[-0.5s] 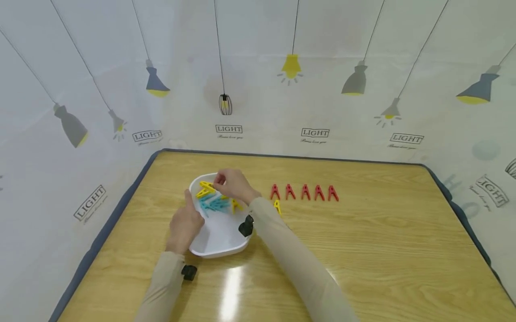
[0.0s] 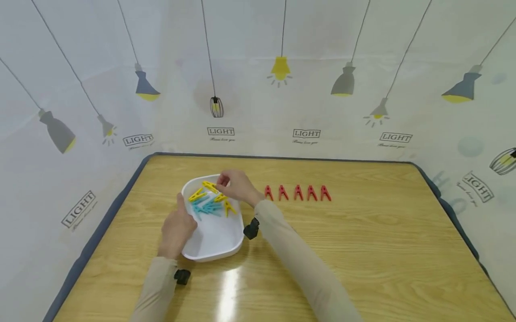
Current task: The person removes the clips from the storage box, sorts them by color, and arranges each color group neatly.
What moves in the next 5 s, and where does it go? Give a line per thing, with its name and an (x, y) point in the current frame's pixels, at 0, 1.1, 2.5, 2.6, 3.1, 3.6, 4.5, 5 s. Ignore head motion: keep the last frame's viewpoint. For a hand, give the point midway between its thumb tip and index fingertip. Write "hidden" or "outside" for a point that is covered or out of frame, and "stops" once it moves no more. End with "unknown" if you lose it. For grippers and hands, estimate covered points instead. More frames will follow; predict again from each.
yellow clothes clip: (210, 187) (244, 187) (273, 202) (274, 202) (279, 208) (285, 207) stops
right hand: (220, 186) (251, 187) (280, 202) (281, 203) (286, 206) (292, 207) (290, 209) (291, 198)

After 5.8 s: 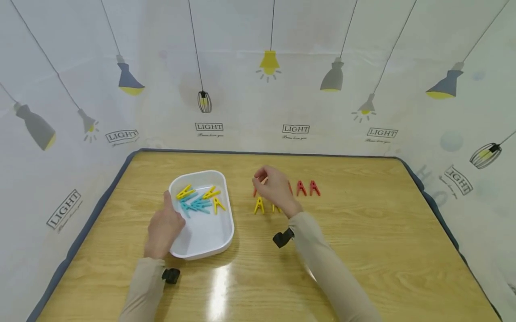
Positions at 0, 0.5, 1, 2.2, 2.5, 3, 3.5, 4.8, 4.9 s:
right hand: (255, 179) (239, 174) (221, 176) (193, 181) (187, 184) (193, 189) stops

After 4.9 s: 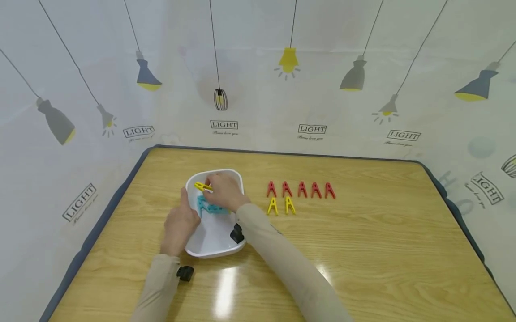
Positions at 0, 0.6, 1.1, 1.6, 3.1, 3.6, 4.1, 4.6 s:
yellow clothes clip: (203, 187) (205, 183) (209, 183) (228, 178) (260, 185) (269, 187) (287, 190) (304, 199)
right hand: (209, 188) (212, 184) (216, 185) (233, 180) (264, 188) (271, 191) (288, 194) (303, 202)

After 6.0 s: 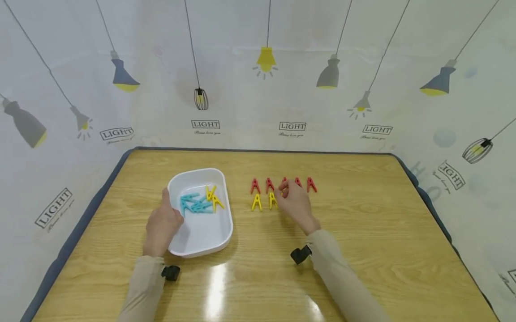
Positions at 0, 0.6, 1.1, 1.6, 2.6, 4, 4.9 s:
yellow clothes clip: (218, 203) (218, 203) (218, 203) (218, 203) (218, 203) (203, 191) (205, 190)
right hand: (277, 190) (256, 184) (233, 182) (218, 190) (212, 190) stops

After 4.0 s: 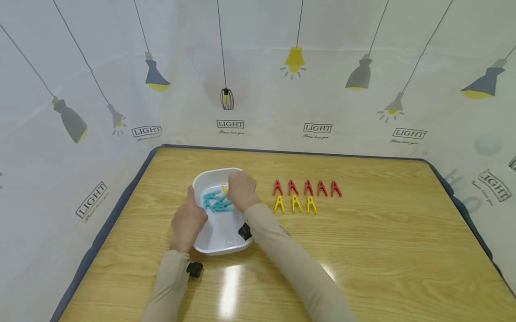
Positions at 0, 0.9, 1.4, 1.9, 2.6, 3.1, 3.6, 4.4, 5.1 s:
yellow clothes clip: (227, 191) (228, 190) (232, 190) (238, 189) (250, 192) (263, 192) (279, 195) (314, 198) (328, 203)
right hand: (236, 188) (236, 188) (239, 186) (244, 185) (254, 187) (266, 190) (281, 193) (315, 198) (328, 202)

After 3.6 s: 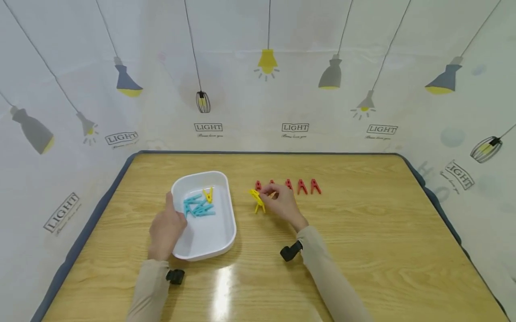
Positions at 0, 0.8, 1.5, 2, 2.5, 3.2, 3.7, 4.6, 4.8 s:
yellow clothes clip: (256, 196) (291, 197) (306, 201) stops
right hand: (261, 193) (294, 196) (308, 200) (308, 198) (307, 190) (289, 180) (274, 178) (248, 173) (242, 173)

